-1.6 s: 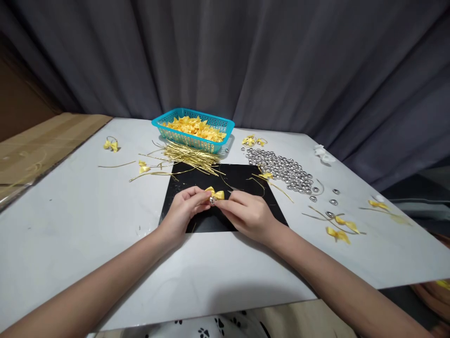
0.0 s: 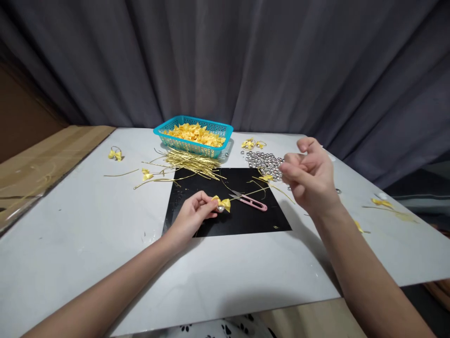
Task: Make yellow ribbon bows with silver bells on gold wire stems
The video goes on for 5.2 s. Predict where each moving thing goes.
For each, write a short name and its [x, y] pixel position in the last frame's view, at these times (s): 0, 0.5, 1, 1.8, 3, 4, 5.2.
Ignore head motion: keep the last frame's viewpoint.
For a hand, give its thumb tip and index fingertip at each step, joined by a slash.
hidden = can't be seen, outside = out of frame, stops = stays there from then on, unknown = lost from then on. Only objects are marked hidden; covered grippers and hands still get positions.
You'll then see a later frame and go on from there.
needle with yellow thread: [281, 173] hidden hidden hidden [244, 185] [236, 216] [238, 218]
left hand: [222, 200]/[212, 207] [224, 203]/[214, 209] [220, 201]/[220, 196] [220, 198]/[221, 199] [222, 202]/[223, 200] [222, 202]/[221, 197] [218, 196]/[216, 190]
right hand: [273, 165]/[298, 157] [224, 206]/[238, 210] [218, 208]/[225, 209] [215, 208]/[224, 208] [254, 175]/[248, 183] [230, 198]/[222, 195] [218, 206]/[224, 205]

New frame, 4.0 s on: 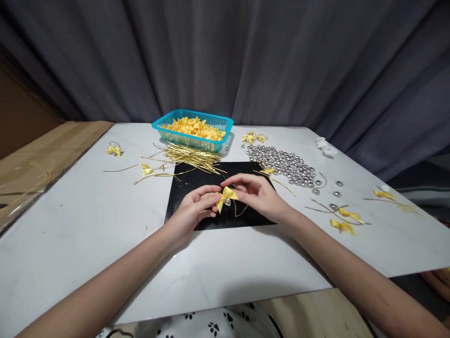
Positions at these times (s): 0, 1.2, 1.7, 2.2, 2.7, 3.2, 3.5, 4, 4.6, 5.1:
yellow ribbon bow with silver bell: [226, 197] [222, 193] [224, 194] [223, 196] [232, 207] [221, 199] [226, 193] [223, 193] [221, 195] [221, 197]
needle with yellow thread: [237, 208] [239, 211] [240, 215] [256, 170] [292, 160] [264, 183] [250, 194] [230, 211] [232, 211] [236, 212]
left hand: [223, 195]/[222, 191] [219, 189]/[217, 183] [222, 192]/[217, 188] [222, 193]/[219, 190] [230, 204]/[227, 200] [217, 193]/[217, 187] [222, 197]/[222, 192] [221, 193]/[220, 198] [220, 194]/[220, 195] [222, 197]/[221, 189]
right hand: [231, 191]/[223, 188] [219, 199]/[225, 198] [218, 204]/[223, 205] [260, 166]/[250, 157] [294, 146]/[296, 144] [223, 208]/[220, 198] [227, 190]/[221, 192] [225, 186]/[221, 195] [219, 199]/[223, 201] [219, 202]/[223, 204]

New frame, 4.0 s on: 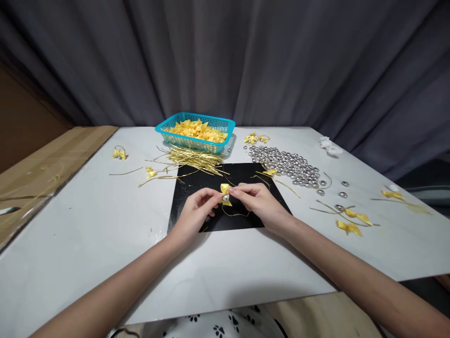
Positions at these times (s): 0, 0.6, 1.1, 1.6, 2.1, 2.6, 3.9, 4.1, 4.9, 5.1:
needle with yellow thread: [233, 213] [235, 213] [239, 214] [240, 213] [240, 211] [242, 213] [241, 213] [241, 210] [245, 214] [244, 215]
left hand: [224, 195]/[223, 200] [223, 196]/[223, 197] [225, 199]/[223, 191] [224, 199]/[230, 198] [226, 203]/[228, 191] stops
right hand: [227, 188]/[224, 197] [222, 201]/[226, 203] [222, 204]/[226, 206] [222, 203]/[227, 205] [227, 192]/[227, 199] [222, 203]/[226, 200] [223, 200]/[227, 203] [228, 194]/[230, 199] [224, 206]/[229, 202] [223, 208]/[229, 200]

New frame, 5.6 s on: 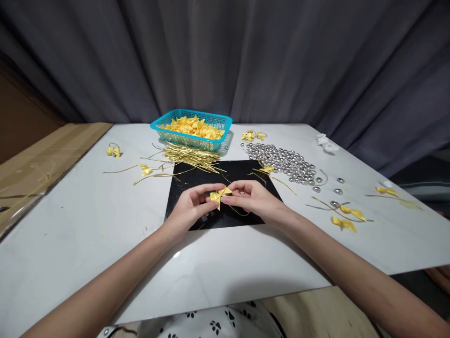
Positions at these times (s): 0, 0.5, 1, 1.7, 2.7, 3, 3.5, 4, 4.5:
yellow ribbon bow with silver bell: [220, 195] [218, 196] [220, 196] [222, 200] [226, 209] [224, 212] [224, 200] [221, 198] [221, 195]
needle with yellow thread: [238, 212] [238, 208] [238, 210] [280, 158] [251, 191] [248, 194] [242, 199] [237, 204] [237, 204]
left hand: [221, 203]/[224, 187] [221, 202]/[224, 186] [221, 202]/[224, 187] [221, 207]/[226, 192] [223, 216]/[226, 187] [224, 218]/[226, 189] [225, 201]/[228, 198] [219, 194]/[216, 194] [219, 195]/[215, 200]
right hand: [219, 200]/[225, 199] [225, 191]/[230, 196] [223, 196]/[225, 203] [288, 148]/[288, 134] [264, 168]/[258, 166] [227, 214]/[224, 212] [229, 205]/[224, 203] [226, 193]/[229, 192] [220, 200]/[225, 199]

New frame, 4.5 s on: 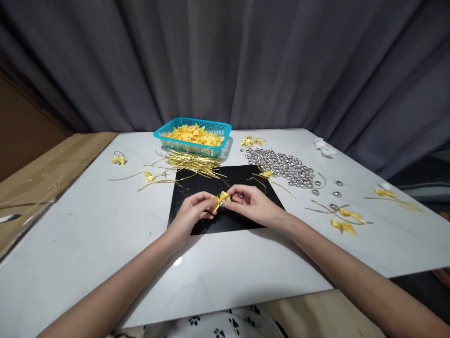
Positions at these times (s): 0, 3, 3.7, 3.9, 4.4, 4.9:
yellow ribbon bow with silver bell: [221, 200] [198, 200] stops
gold wire stem: hidden [194, 156] [200, 188] [196, 184] [210, 165] [205, 180]
right hand: [221, 205]/[226, 203] [198, 155]/[197, 158] [207, 196]/[203, 195] [213, 191]/[208, 192] [224, 164]/[220, 164] [208, 179]/[203, 177]

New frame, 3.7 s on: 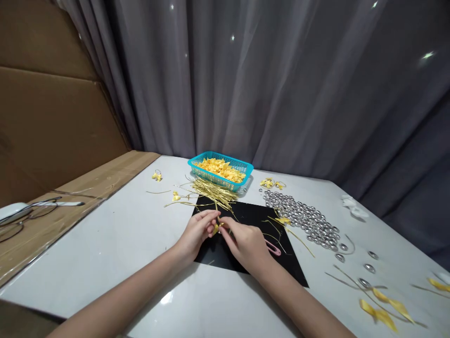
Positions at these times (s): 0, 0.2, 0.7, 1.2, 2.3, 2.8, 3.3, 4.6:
gold wire stem: [218, 218] [215, 213] [230, 198] [224, 212] [222, 211] [223, 224] stops
left hand: [221, 212]/[221, 215] [215, 209]/[214, 210] [203, 201]/[204, 202] [216, 213]/[219, 214] [217, 212]/[214, 224] [218, 225]/[217, 237] [221, 225]/[223, 235] [223, 224]/[224, 238]
right hand: [223, 227]/[218, 225] [228, 223]/[223, 223] [242, 201]/[238, 200] [227, 212]/[223, 208] [232, 214]/[229, 214] [226, 220]/[226, 210] [224, 218]/[229, 207] [224, 220]/[226, 211]

